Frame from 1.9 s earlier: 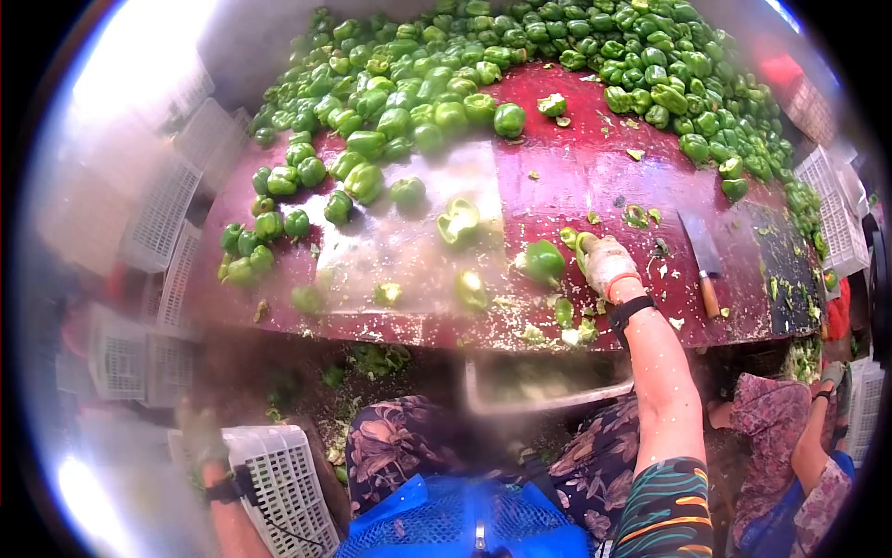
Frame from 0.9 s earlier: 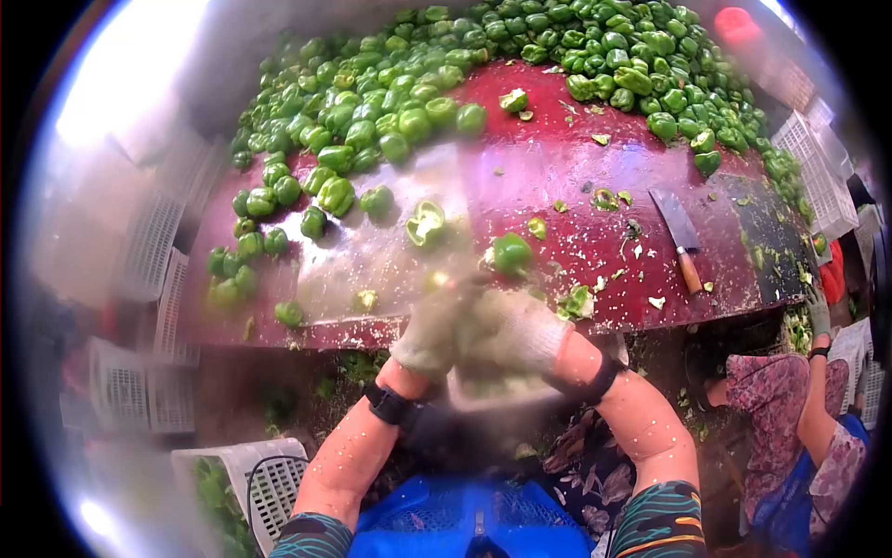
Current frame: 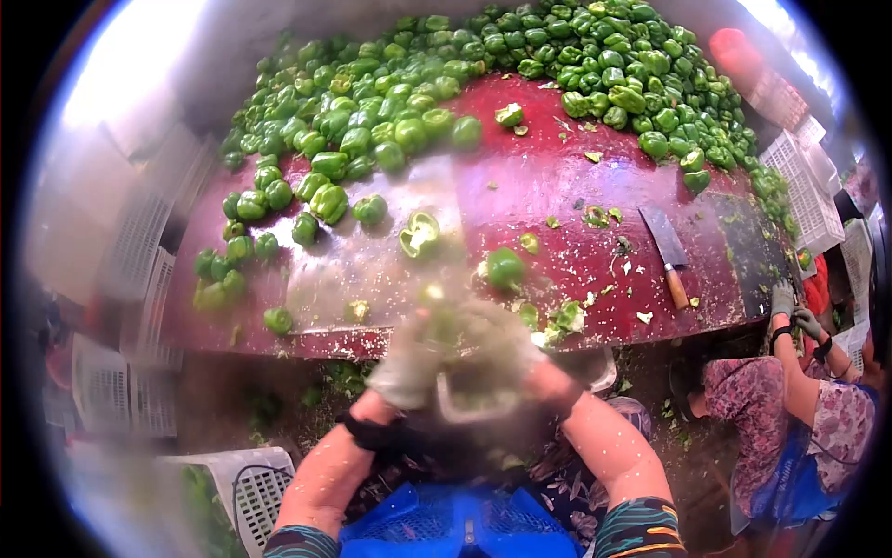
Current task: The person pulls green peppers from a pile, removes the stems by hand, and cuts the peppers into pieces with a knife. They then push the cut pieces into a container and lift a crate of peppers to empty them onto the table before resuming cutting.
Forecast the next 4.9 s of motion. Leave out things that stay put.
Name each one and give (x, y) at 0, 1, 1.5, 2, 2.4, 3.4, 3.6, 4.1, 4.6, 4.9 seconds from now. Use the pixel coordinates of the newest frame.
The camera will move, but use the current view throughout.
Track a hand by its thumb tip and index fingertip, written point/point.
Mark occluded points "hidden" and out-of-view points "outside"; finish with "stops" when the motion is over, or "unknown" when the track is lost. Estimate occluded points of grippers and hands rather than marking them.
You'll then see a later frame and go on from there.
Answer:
split green pepper half: (420, 234) (420, 226) (387, 283) (440, 336) (437, 329) (437, 323) (434, 323) (400, 286) (205, 396) hidden
left hand: (432, 319)/(450, 307) (182, 482)/(174, 471) (326, 300)/(348, 289) (434, 313)/(445, 299) (453, 330)/(445, 297) (434, 311)/(438, 289) (428, 317)/(429, 288) (403, 289)/(401, 265) (204, 396)/(197, 376) (183, 504)/(175, 500)
right hand: (464, 333)/(461, 306) (429, 244)/(428, 228) (408, 296)/(396, 284) (441, 352)/(441, 331) (437, 363)/(428, 355) (467, 344)/(457, 341) (475, 350)/(468, 345) (501, 313)/(507, 291) (575, 265)/(578, 251) (662, 285)/(669, 269)

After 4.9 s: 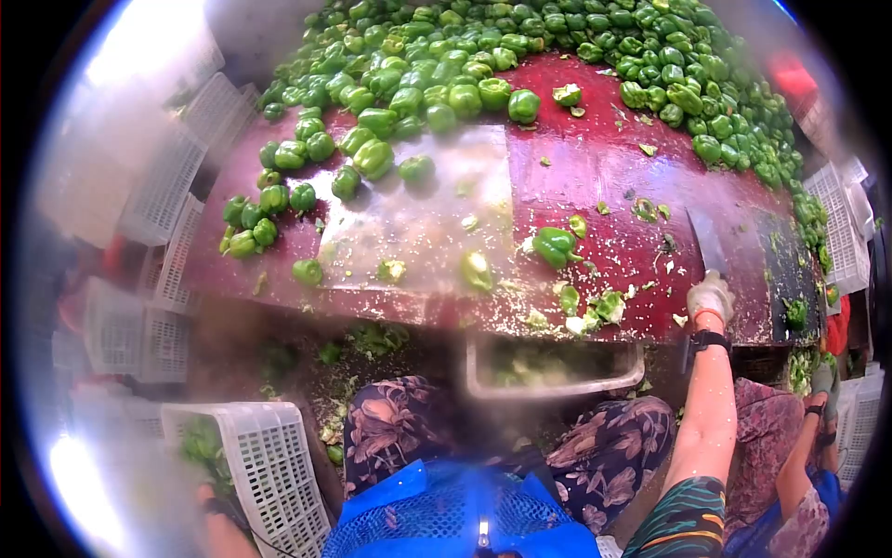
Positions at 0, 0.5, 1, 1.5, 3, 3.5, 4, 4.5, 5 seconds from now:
cleaver with wooden handle: (709, 254) (709, 256) (671, 248) (573, 237) (660, 267) stops
green bell pepper with stem: (555, 247) (555, 247) (560, 242) (557, 239) (540, 238) (500, 282) (499, 304) (500, 316) (486, 291)
left hand: (184, 454)/(176, 450) (221, 331)/(216, 310) (559, 249)/(559, 226) (562, 252)/(561, 236) (529, 262)/(538, 227) (488, 255)/(506, 256) (498, 273)/(503, 266) (503, 294)/(508, 291) (482, 251)/(500, 258)
right hand: (703, 291)/(711, 276) (709, 288)/(715, 281) (681, 288)/(684, 290) (589, 276)/(597, 275) (546, 259)/(551, 228) (511, 300)/(511, 276) (492, 321)/(496, 304) (486, 337)/(484, 328) (521, 344)/(521, 333)

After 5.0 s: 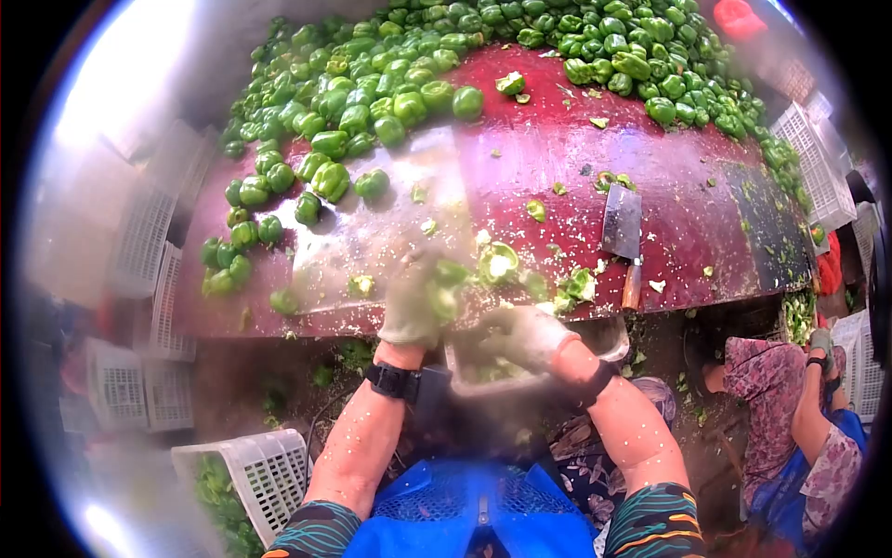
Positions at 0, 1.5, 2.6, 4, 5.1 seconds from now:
green bell pepper with stem: (443, 290) (433, 284) (428, 283) (462, 306) (461, 288)
cut green pepper half with core: (498, 262) (498, 262) (489, 261) (473, 309) (460, 288)
left hand: (430, 253)/(450, 256) (406, 248)/(437, 249) (426, 269)/(428, 258) (460, 292)/(466, 286) (456, 294)/(462, 274)
right hand: (488, 336)/(487, 326) (473, 292)/(457, 292) (501, 257)/(510, 249) (476, 324)/(474, 316) (515, 316)/(517, 292)

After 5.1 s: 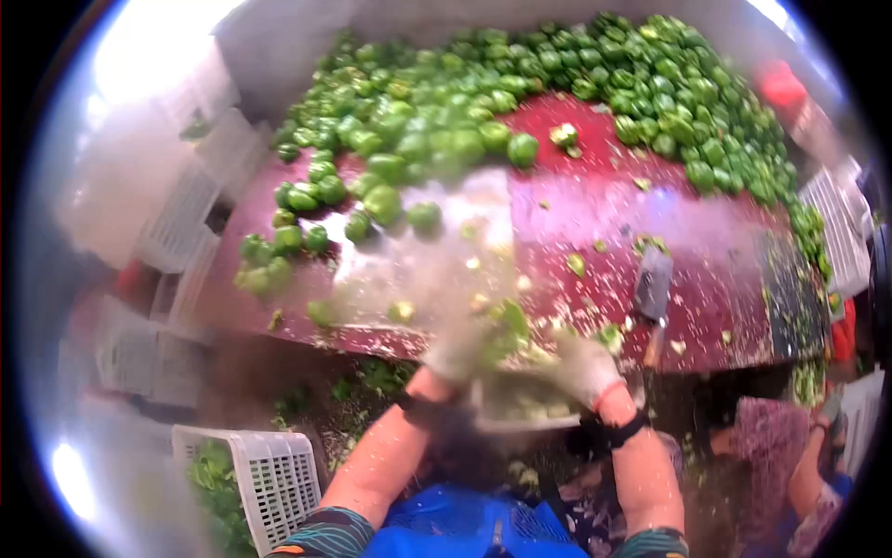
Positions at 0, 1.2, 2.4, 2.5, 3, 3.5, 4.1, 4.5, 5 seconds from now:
cleaver with wooden handle: (654, 296) (654, 293) (628, 270) (608, 283) (545, 356) (531, 270) (499, 375) (573, 302) (524, 298)
green bell pepper with stem: (505, 329) (540, 305) (278, 315) (224, 362) hidden hidden hidden hidden hidden
cut green pepper half with core: (507, 329) (542, 305) (282, 316) (227, 363) hidden hidden hidden hidden hidden
left hand: (500, 334)/(508, 316) (532, 331)/(543, 313) (288, 303)/(297, 298) (225, 347)/(231, 340) (206, 492)/(202, 492) (214, 490)/(198, 484) (222, 483)/(209, 473) (206, 485)/(196, 475) (222, 467)/(203, 456)
right hand: (548, 361)/(552, 339) (649, 329)/(660, 324) (635, 314)/(639, 300) (624, 319)/(625, 304) (598, 373)/(586, 363) (561, 297)/(551, 280) (550, 371)/(528, 363) (598, 334)/(588, 311) (545, 345)/(533, 323)

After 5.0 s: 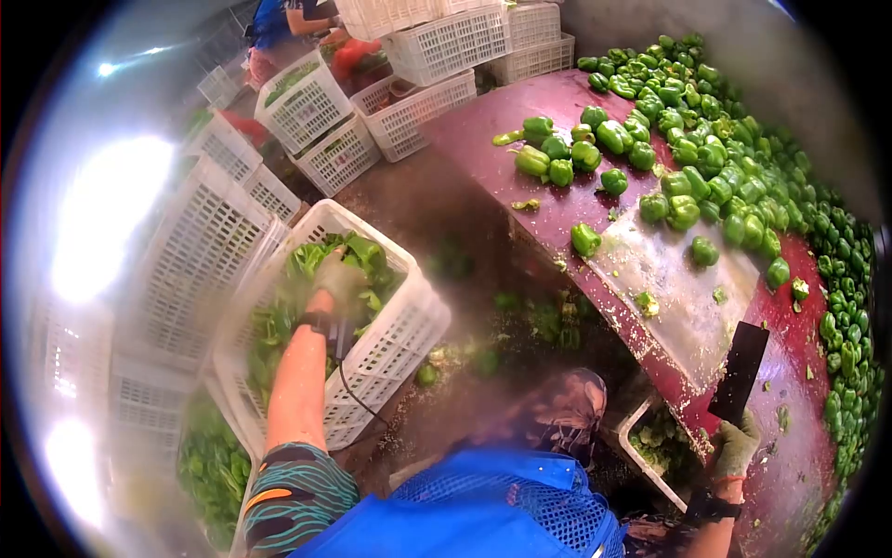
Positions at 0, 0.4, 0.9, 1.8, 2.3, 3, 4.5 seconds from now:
cleaver with wooden handle: (737, 384) (739, 376) (730, 371) (757, 387) (752, 402) (748, 399) (624, 360)
hollow green pepper piece: hidden (400, 263) (673, 301) (593, 348) hidden hidden hidden
left hand: (360, 280)/(343, 252) (396, 288)/(404, 241) (665, 317)/(675, 307) (586, 373)/(595, 345) (253, 350)/(242, 335) (355, 285)/(352, 280) (622, 318)/(624, 277)
right hand: (724, 425)/(730, 405) (721, 417)/(730, 397) (720, 423)/(725, 413) (747, 404)/(745, 408) (749, 405)/(739, 412) (741, 403)/(734, 411) (662, 403)/(676, 388)

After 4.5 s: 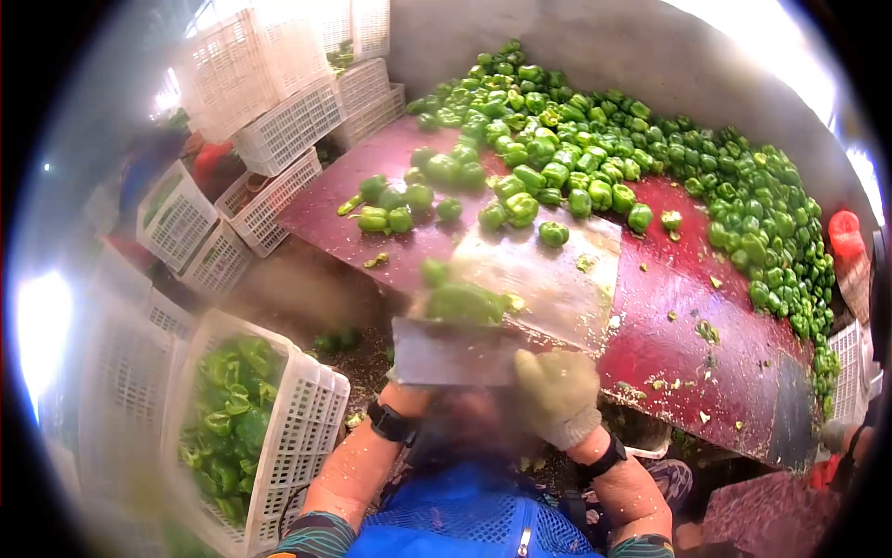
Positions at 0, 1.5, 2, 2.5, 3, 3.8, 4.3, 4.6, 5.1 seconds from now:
cleaver with wooden handle: (467, 356) (638, 335) (611, 329) (607, 317) (628, 340) (630, 346) (665, 328) (678, 316) (684, 297)
left hand: (459, 323)/(451, 288) (287, 360)/(285, 342) (230, 376)/(220, 356) (212, 463)/(212, 450) (225, 426)/(221, 411) (230, 447)/(225, 435) (397, 271)/(404, 259) (527, 254)/(527, 242) (540, 253)/(532, 233)
right hand: (525, 378)/(528, 359) (632, 355)/(632, 359) (609, 346)/(607, 358) (597, 346)/(597, 344) (616, 363)/(616, 363) (618, 368)/(621, 366) (656, 341)/(659, 340) (681, 332)/(680, 331) (692, 274)/(690, 271)

